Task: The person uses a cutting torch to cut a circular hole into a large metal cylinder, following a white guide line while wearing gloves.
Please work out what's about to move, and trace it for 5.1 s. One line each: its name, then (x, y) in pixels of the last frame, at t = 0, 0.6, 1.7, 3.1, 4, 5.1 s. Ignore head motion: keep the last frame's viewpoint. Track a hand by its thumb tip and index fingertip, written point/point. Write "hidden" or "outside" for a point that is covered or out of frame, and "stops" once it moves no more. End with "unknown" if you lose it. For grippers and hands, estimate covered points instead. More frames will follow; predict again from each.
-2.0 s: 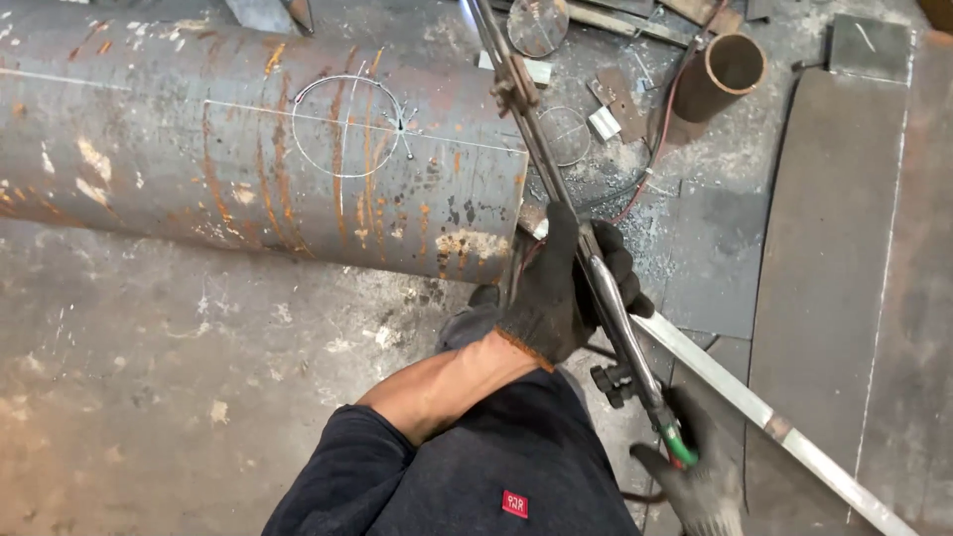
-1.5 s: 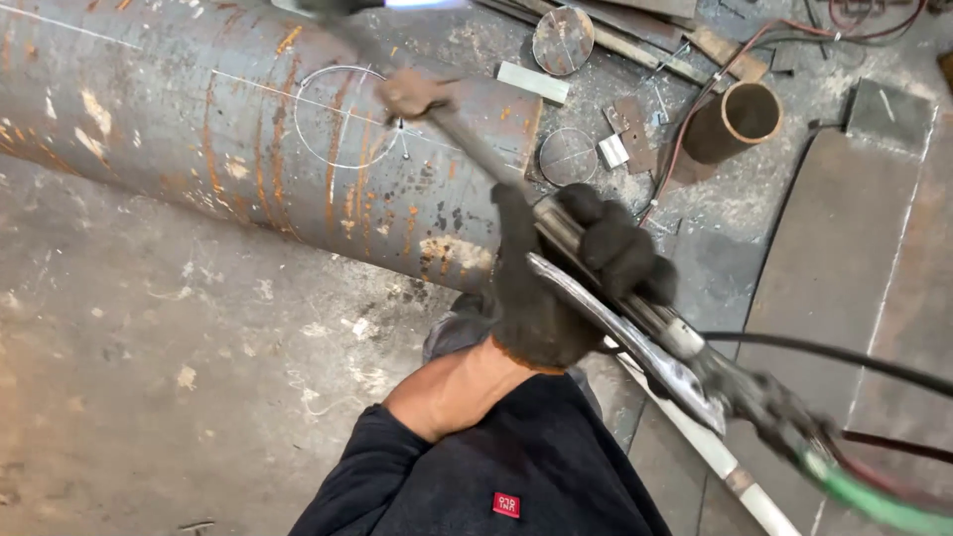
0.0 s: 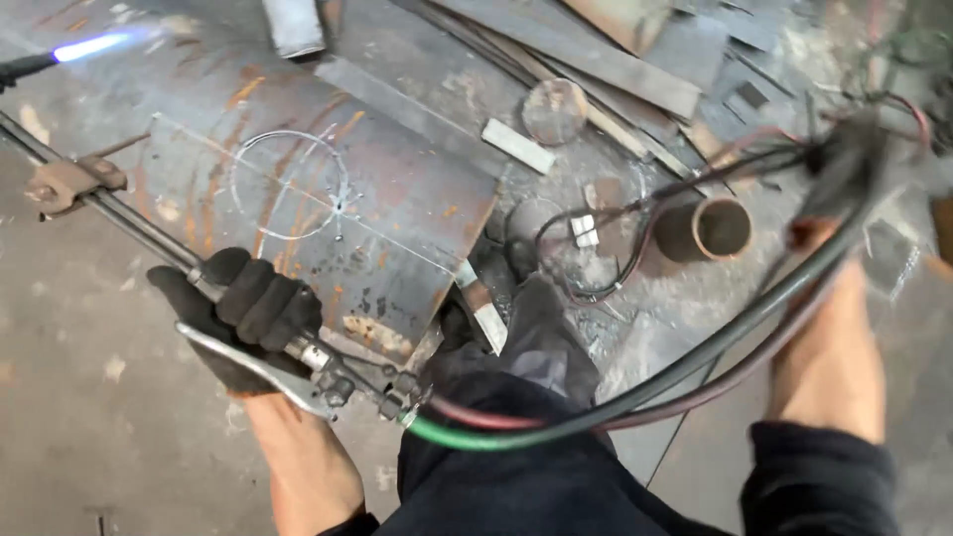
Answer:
long metal cutting torch: (201, 277) (318, 174) (419, 158) (361, 204) (329, 218) (324, 217)
red and green twin gas hose: (819, 253) (660, 184) (635, 158) stops
left hand: (116, 288)/(180, 314) (274, 183)/(324, 157) (379, 150)/(428, 134) (366, 202)/(349, 189) (305, 222)/(304, 214) (297, 223)/(301, 216)
right hand: (800, 254)/(807, 237) (602, 86)/(589, 75) (536, 221)/(526, 189) (447, 253)/(444, 249) (415, 279)/(420, 280) (411, 280)/(416, 283)

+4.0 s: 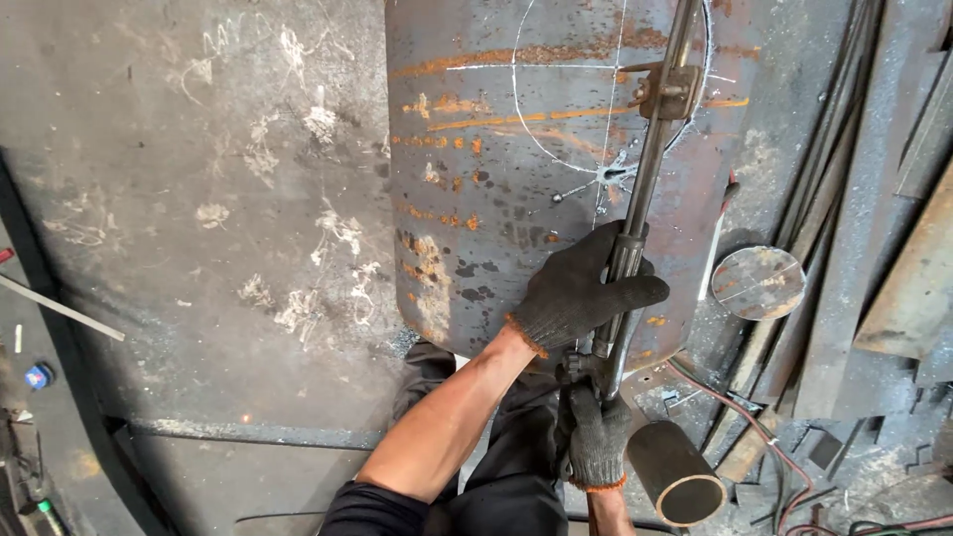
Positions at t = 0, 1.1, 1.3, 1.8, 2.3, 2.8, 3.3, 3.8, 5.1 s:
long metal cutting torch: (628, 246) (621, 227) (619, 228) (615, 227) stops
left hand: (661, 294)/(642, 236) (646, 268)/(627, 220) (646, 267)/(626, 217) (637, 257)/(624, 218) (631, 251)/(614, 233) (628, 253)/(609, 226) (624, 248)/(603, 222) (627, 246)/(609, 233) (636, 240)/(617, 234)
right hand: (579, 388)/(574, 384) (569, 373)/(566, 374) (568, 371)/(566, 373) (560, 368)/(559, 369) (558, 364)/(556, 364) (553, 361)/(550, 365) (544, 363)/(540, 371) (545, 364)/(539, 374) (551, 366)/(546, 378)

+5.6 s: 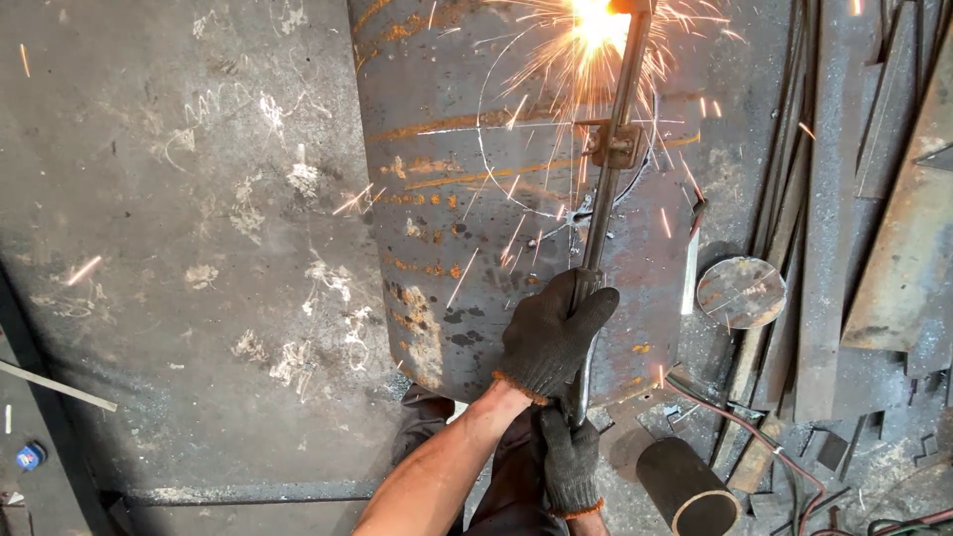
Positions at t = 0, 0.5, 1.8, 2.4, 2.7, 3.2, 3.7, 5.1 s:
long metal cutting torch: (590, 274) (591, 275) (600, 275) (603, 275) (605, 274) (608, 274) (611, 273) (623, 271)
left hand: (612, 300)/(596, 285) (615, 301)/(599, 290) (626, 301)/(609, 283) (630, 301)/(612, 286) (632, 298)/(615, 287) (636, 298)/(620, 294) (638, 300)/(622, 289) (654, 295)/(638, 284)
right hand: (550, 410)/(545, 421) (553, 408)/(546, 425) (570, 407)/(564, 418) (576, 407)/(572, 416) (579, 406)/(574, 416) (583, 407)/(578, 416) (591, 408)/(585, 417) (613, 404)/(611, 417)

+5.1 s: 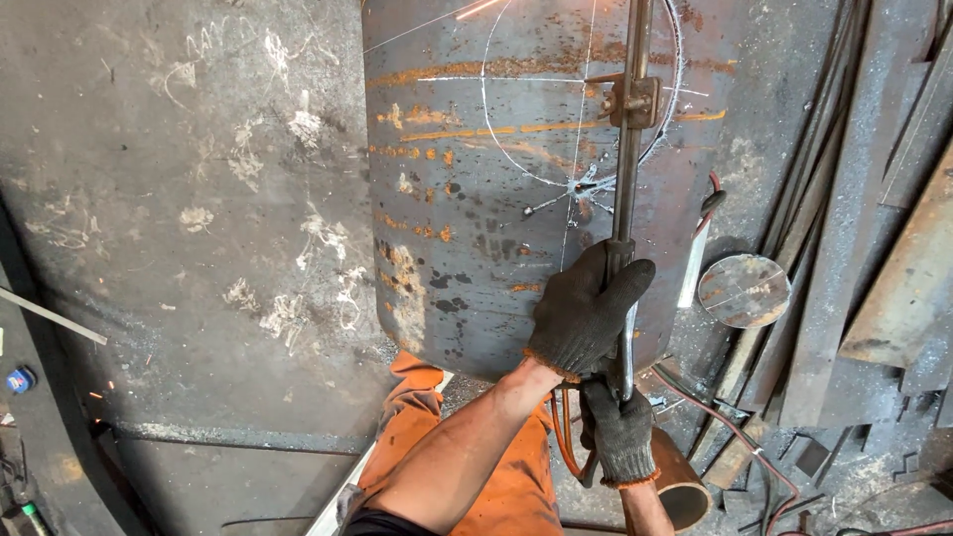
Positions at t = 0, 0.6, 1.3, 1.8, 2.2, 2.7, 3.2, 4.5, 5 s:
long metal cutting torch: (619, 246) (626, 245) (633, 242) (638, 241) (642, 240) (648, 238) (655, 237) (671, 231) (678, 226)
left hand: (647, 270)/(632, 258) (655, 268)/(639, 258) (661, 267)/(645, 249) (667, 267)/(653, 249) (673, 264)/(658, 250) (681, 264)/(663, 242) (688, 261)/(669, 244) (712, 252)/(695, 255) (720, 248)/(706, 250)
right hand: (594, 383)/(590, 396) (602, 382)/(600, 396) (613, 380)/(609, 384) (624, 376)/(624, 384) (632, 376)/(632, 386) (643, 374)/(643, 381) (656, 372)/(655, 375) (689, 371)/(688, 360) (705, 367)/(706, 352)

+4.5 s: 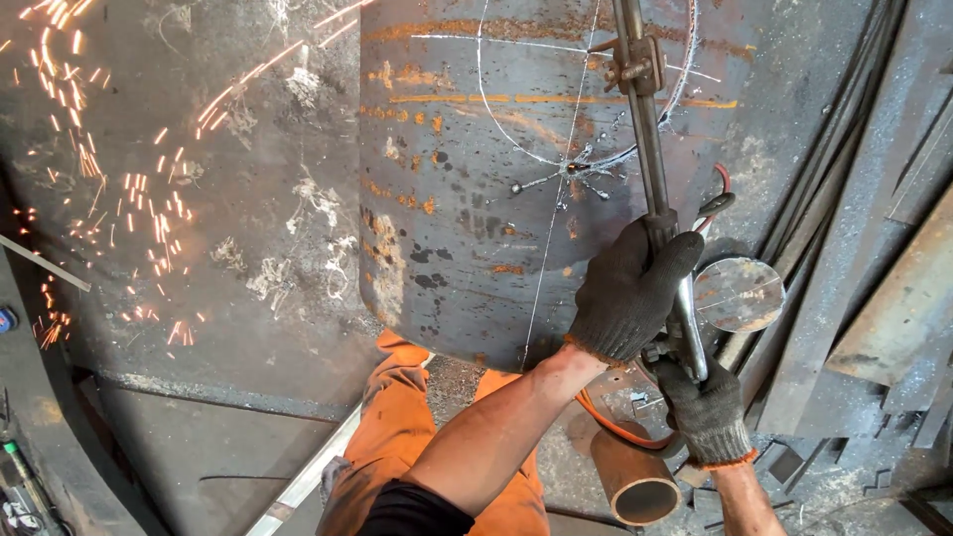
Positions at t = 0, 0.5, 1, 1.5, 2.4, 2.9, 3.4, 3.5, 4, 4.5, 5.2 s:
long metal cutting torch: (660, 220) (668, 216) (679, 212) (686, 209) (680, 210) (670, 215) (663, 216) (661, 217) (654, 219) (647, 221) (634, 225)
left hand: (696, 242)/(679, 246) (705, 239)/(691, 242) (719, 234)/(702, 221) (728, 233)/(709, 214) (720, 232)/(707, 222) (707, 236)/(690, 230) (694, 240)/(676, 226) (691, 242)/(675, 230) (678, 244)/(665, 233) (666, 247)/(655, 241) (652, 254)/(641, 257)
right hand: (664, 367)/(665, 356) (681, 365)/(684, 350) (697, 360)/(702, 342) (710, 357)/(714, 338) (703, 359)/(702, 334) (684, 361)/(686, 340) (670, 363)/(674, 350) (666, 364)/(671, 353) (654, 367)/(657, 353) (642, 369)/(646, 366) (621, 371)/(627, 369)

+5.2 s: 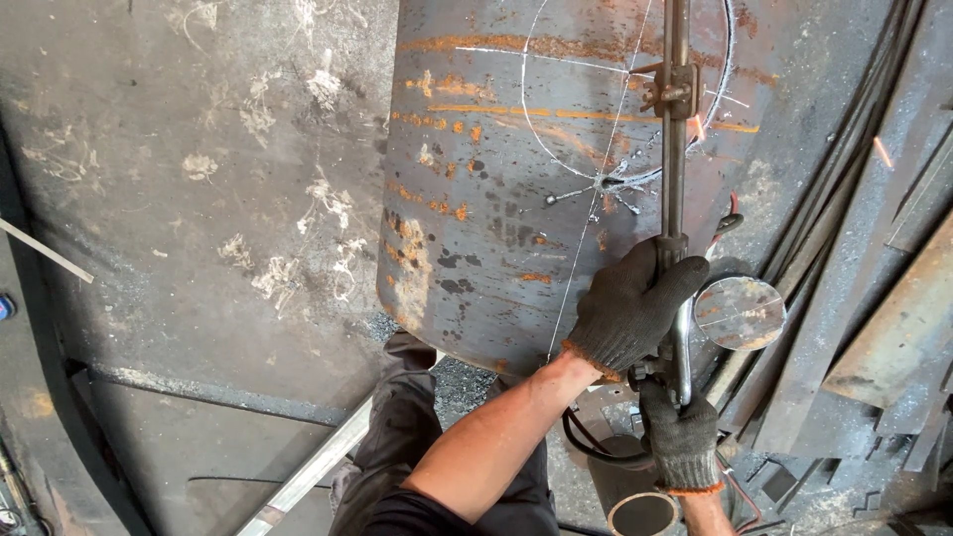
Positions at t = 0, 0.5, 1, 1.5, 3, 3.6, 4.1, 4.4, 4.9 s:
long metal cutting torch: (672, 241) (664, 243) (656, 243) (661, 243) (720, 229) (713, 240) (739, 234) (725, 238) (746, 244)
left hand: (701, 269)/(683, 272) (688, 272)/(678, 258) (679, 273)/(665, 257) (688, 272)/(673, 271) (786, 275)/(753, 242) (740, 310)/(739, 293) (746, 309)/(744, 296) (750, 326)/(749, 318) (745, 334)/(744, 312)
right hand: (649, 383)/(652, 382) (641, 386)/(645, 378) (625, 386)/(630, 381) (637, 386)/(642, 379) (734, 363)/(733, 340) (765, 384)/(762, 359) (795, 380)/(791, 353) (786, 377)/(783, 358) (783, 386)/(771, 372)

